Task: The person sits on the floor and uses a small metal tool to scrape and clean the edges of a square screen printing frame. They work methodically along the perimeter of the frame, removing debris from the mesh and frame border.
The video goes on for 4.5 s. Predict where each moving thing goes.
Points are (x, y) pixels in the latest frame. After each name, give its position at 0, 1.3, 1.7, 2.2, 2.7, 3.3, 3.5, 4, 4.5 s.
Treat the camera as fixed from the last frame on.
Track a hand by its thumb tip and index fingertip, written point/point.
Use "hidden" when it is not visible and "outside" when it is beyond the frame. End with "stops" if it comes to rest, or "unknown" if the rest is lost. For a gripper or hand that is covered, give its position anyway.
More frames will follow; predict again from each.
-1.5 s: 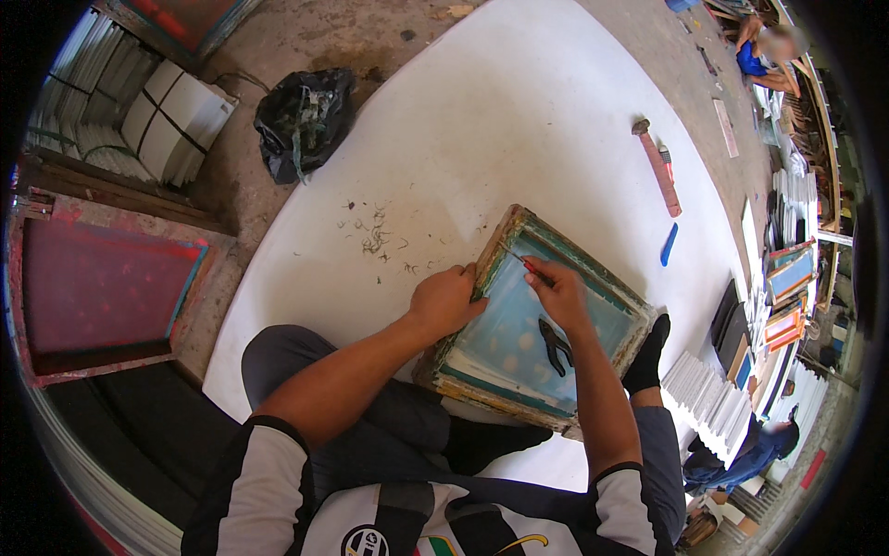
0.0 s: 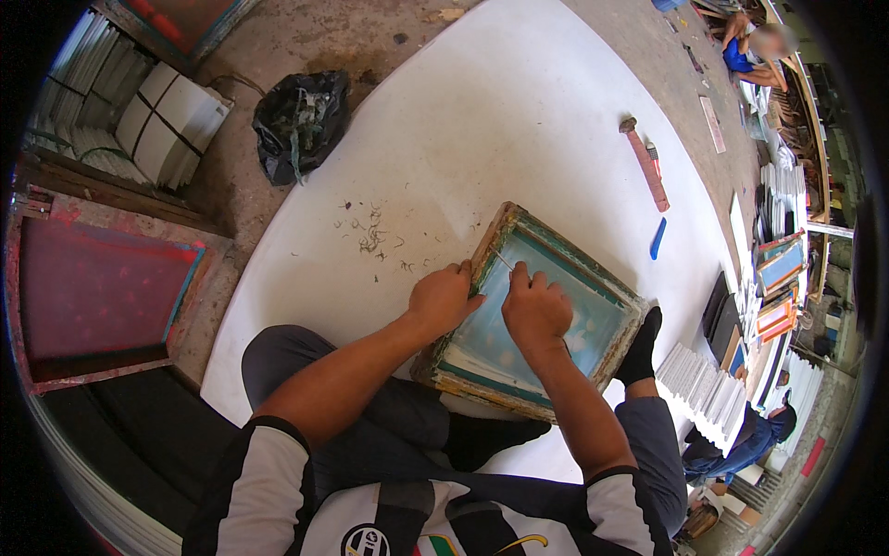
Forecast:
left hand: (483, 300)/(464, 260) (483, 301)/(462, 265) (482, 301)/(459, 280) (481, 300)/(459, 282) (482, 301)/(461, 284) (480, 300)/(458, 283) (483, 301)/(461, 284) (485, 302)/(457, 294) (486, 304)/(459, 292)
right hand: (515, 277)/(521, 271) (522, 280)/(522, 278) (519, 277)/(520, 275) (518, 277)/(519, 275) (518, 278)/(521, 276) (512, 270)/(502, 280) (514, 270)/(504, 285) (518, 277)/(520, 277) (515, 270)/(512, 272)

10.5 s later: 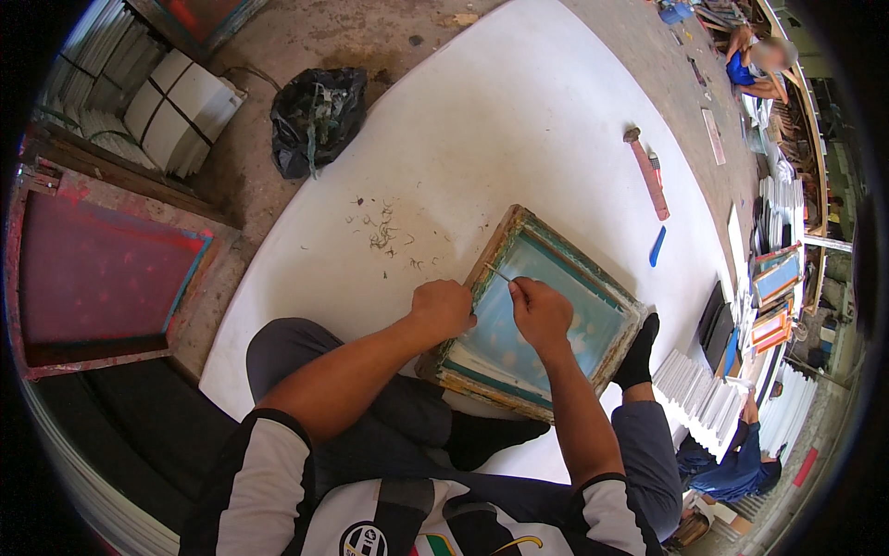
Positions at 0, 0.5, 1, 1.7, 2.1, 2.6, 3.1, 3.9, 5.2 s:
small red-handled screwdriver: (514, 284) (510, 292) (510, 295) (510, 295) (509, 294) (506, 300) (507, 302) (508, 299) (514, 301)
left hand: (475, 323)/(453, 310) (474, 324)/(452, 310) (475, 323)/(454, 309) (475, 323)/(455, 310) (469, 321)/(456, 309) (471, 325)/(452, 310) (475, 333)/(447, 313) (469, 331)/(451, 315) (486, 320)/(477, 261)
right hand: (512, 286)/(515, 283) (511, 284)/(502, 303) (511, 295)/(514, 298) (509, 299)/(517, 305) (508, 294)/(516, 299) (506, 292)/(495, 308) (509, 303)/(511, 305) (507, 299)/(509, 303) (514, 303)/(517, 304)

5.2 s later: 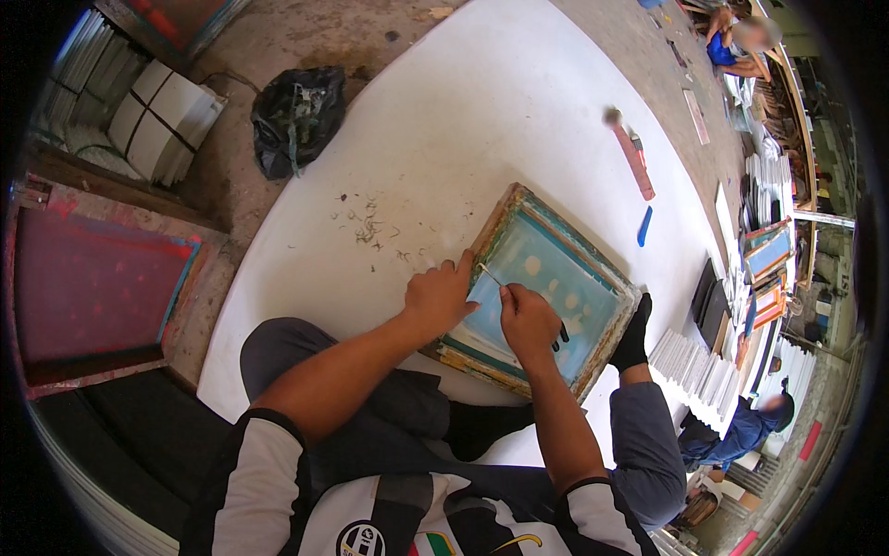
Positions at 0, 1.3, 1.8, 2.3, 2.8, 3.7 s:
left hand: (477, 308)/(465, 250) (479, 321)/(468, 268) (475, 308)/(452, 278) (454, 300)/(448, 293) (462, 305)/(447, 290) (467, 308)/(450, 294)

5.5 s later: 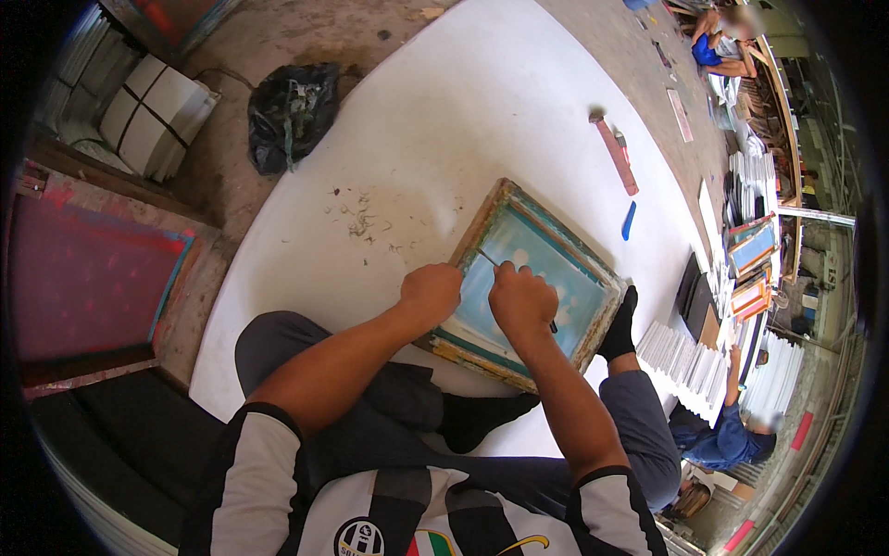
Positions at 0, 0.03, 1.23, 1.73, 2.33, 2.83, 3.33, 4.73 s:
small red-handled screwdriver: (499, 268) (499, 269) (490, 273) (479, 261) (498, 273) stops
right hand: (499, 271)/(509, 279) (499, 270)/(509, 278) (495, 285)/(501, 282) (485, 285)/(489, 285) (496, 274)/(500, 279) (486, 275)/(489, 275) (489, 272)/(489, 270) (490, 276)/(500, 283)

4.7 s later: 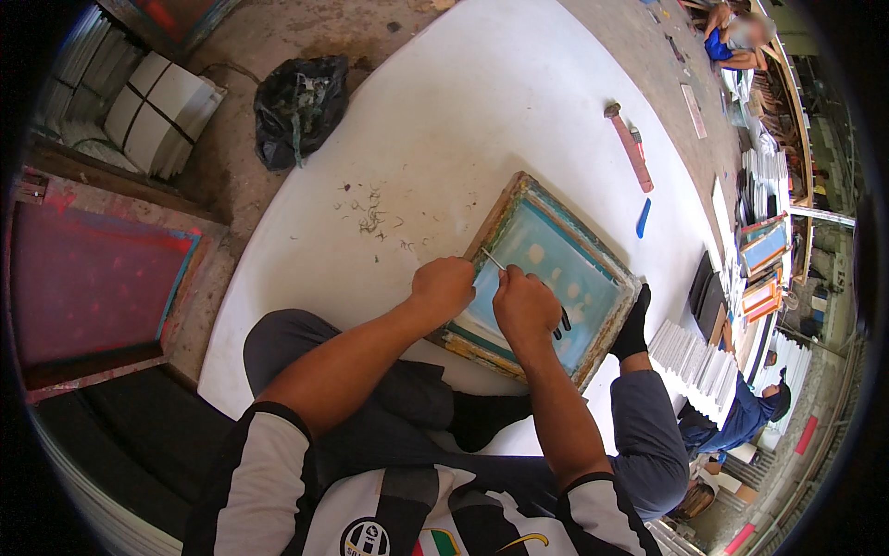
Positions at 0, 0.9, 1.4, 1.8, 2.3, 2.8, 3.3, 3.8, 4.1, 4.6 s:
small red-handled screwdriver: (504, 271) (487, 267) (500, 272) (501, 273) (499, 268) (503, 268) (494, 275) (498, 264) stops
left hand: (471, 293)/(458, 285) (425, 234)/(405, 234) (469, 288)/(442, 275) (467, 298)/(444, 284) (467, 300)/(448, 286) (468, 298)/(447, 285) (461, 305)/(446, 286) (467, 291)/(449, 279) (469, 289)/(457, 267) (469, 289)/(455, 262)
right hand: (503, 274)/(513, 281) (490, 271)/(492, 268) (504, 276)/(506, 274) (504, 276)/(509, 279) (501, 272)/(505, 274) (498, 268)/(491, 272) (494, 287)/(490, 279) (507, 285)/(503, 260) stops

